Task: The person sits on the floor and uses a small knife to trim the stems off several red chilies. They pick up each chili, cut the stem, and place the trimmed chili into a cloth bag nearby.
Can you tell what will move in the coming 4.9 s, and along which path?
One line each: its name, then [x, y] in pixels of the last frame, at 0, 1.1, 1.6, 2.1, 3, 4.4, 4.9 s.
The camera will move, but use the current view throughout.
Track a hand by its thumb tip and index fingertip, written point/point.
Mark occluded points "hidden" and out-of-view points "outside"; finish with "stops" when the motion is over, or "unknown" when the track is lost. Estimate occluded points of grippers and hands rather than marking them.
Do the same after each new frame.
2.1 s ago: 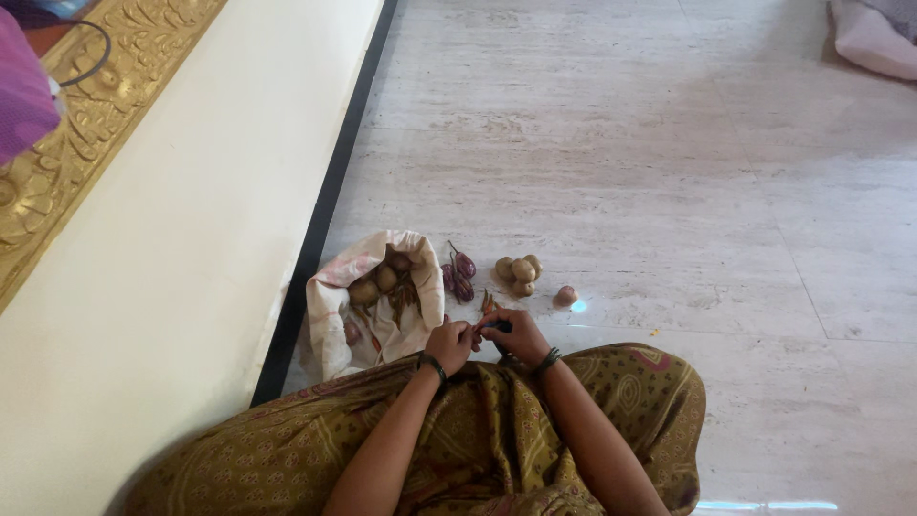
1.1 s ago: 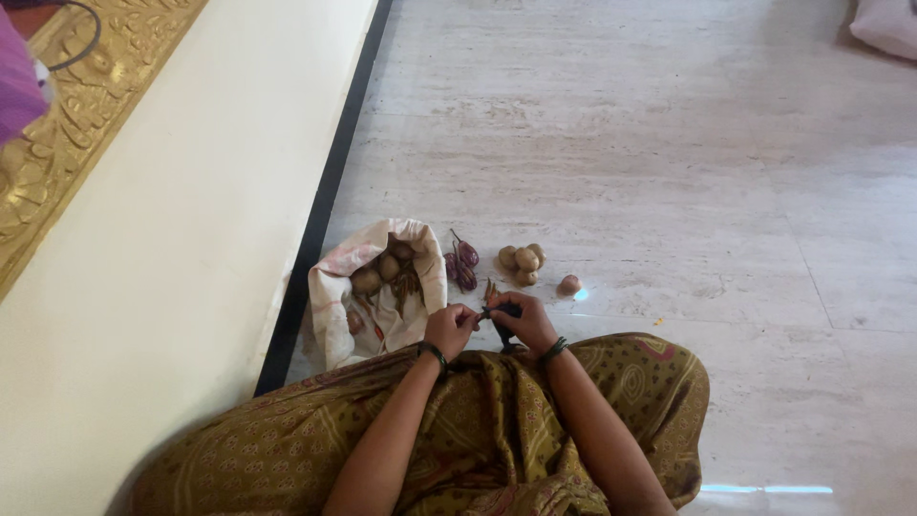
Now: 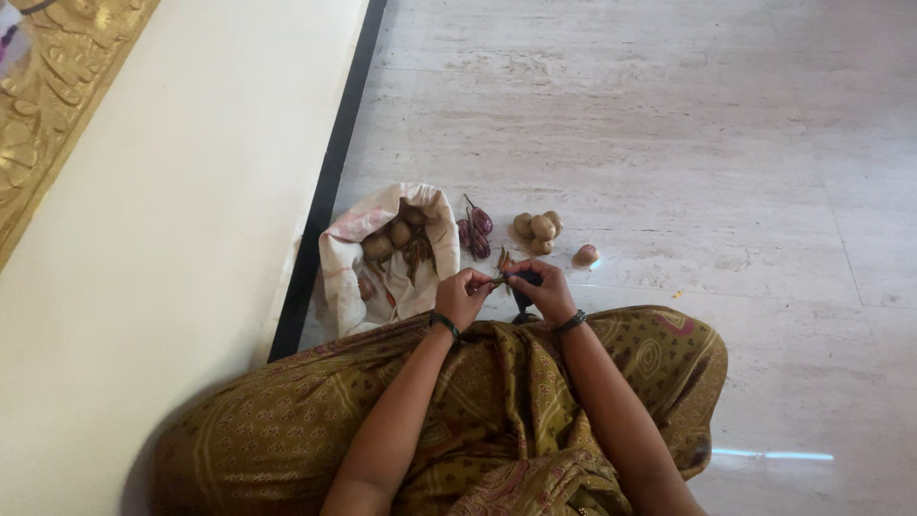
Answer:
small dark blue knife: [523, 288] [519, 289] [522, 288] [520, 287] [524, 284] [541, 279] [532, 278]
small reddish-purple vegetable: [484, 285] [488, 289] [492, 290] [491, 289] [483, 286] [460, 253] [492, 286]
left hand: [492, 286]/[487, 284] [491, 277]/[490, 294] [494, 278]/[494, 294] [496, 283]/[494, 286] [492, 283]/[488, 284] [456, 249]/[465, 242] [493, 277]/[498, 281]
right hand: [510, 280]/[508, 274] [504, 286]/[503, 279] [507, 286]/[507, 277] [507, 284]/[506, 277] [511, 287]/[511, 284] [543, 267]/[534, 262] [527, 274]/[526, 267]

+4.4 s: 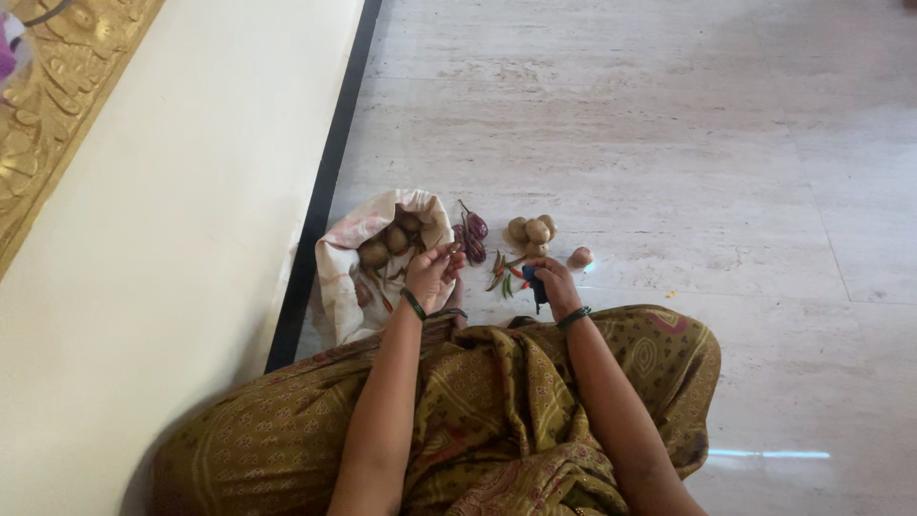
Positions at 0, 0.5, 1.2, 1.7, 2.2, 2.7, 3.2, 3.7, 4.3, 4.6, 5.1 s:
small dark blue knife: [534, 282] [524, 281] [506, 287] [513, 284] [523, 281] [522, 281] [519, 282] [512, 288] [510, 289] [519, 282] [513, 287]
small reddish-purple vegetable: [453, 258] [485, 290] stops
left hand: [449, 255]/[457, 247] [485, 281]/[491, 285] [493, 295]/[502, 276] [495, 296]/[504, 274] [500, 293]/[505, 274] [501, 294]/[506, 275] [498, 292]/[503, 273] [498, 294]/[503, 268] stops
right hand: [535, 271]/[526, 265] [519, 278]/[518, 271] [505, 285]/[501, 274] [511, 279]/[510, 271] [517, 274]/[519, 266] [516, 276]/[517, 269] [516, 278]/[515, 270] [508, 282]/[507, 273] stops

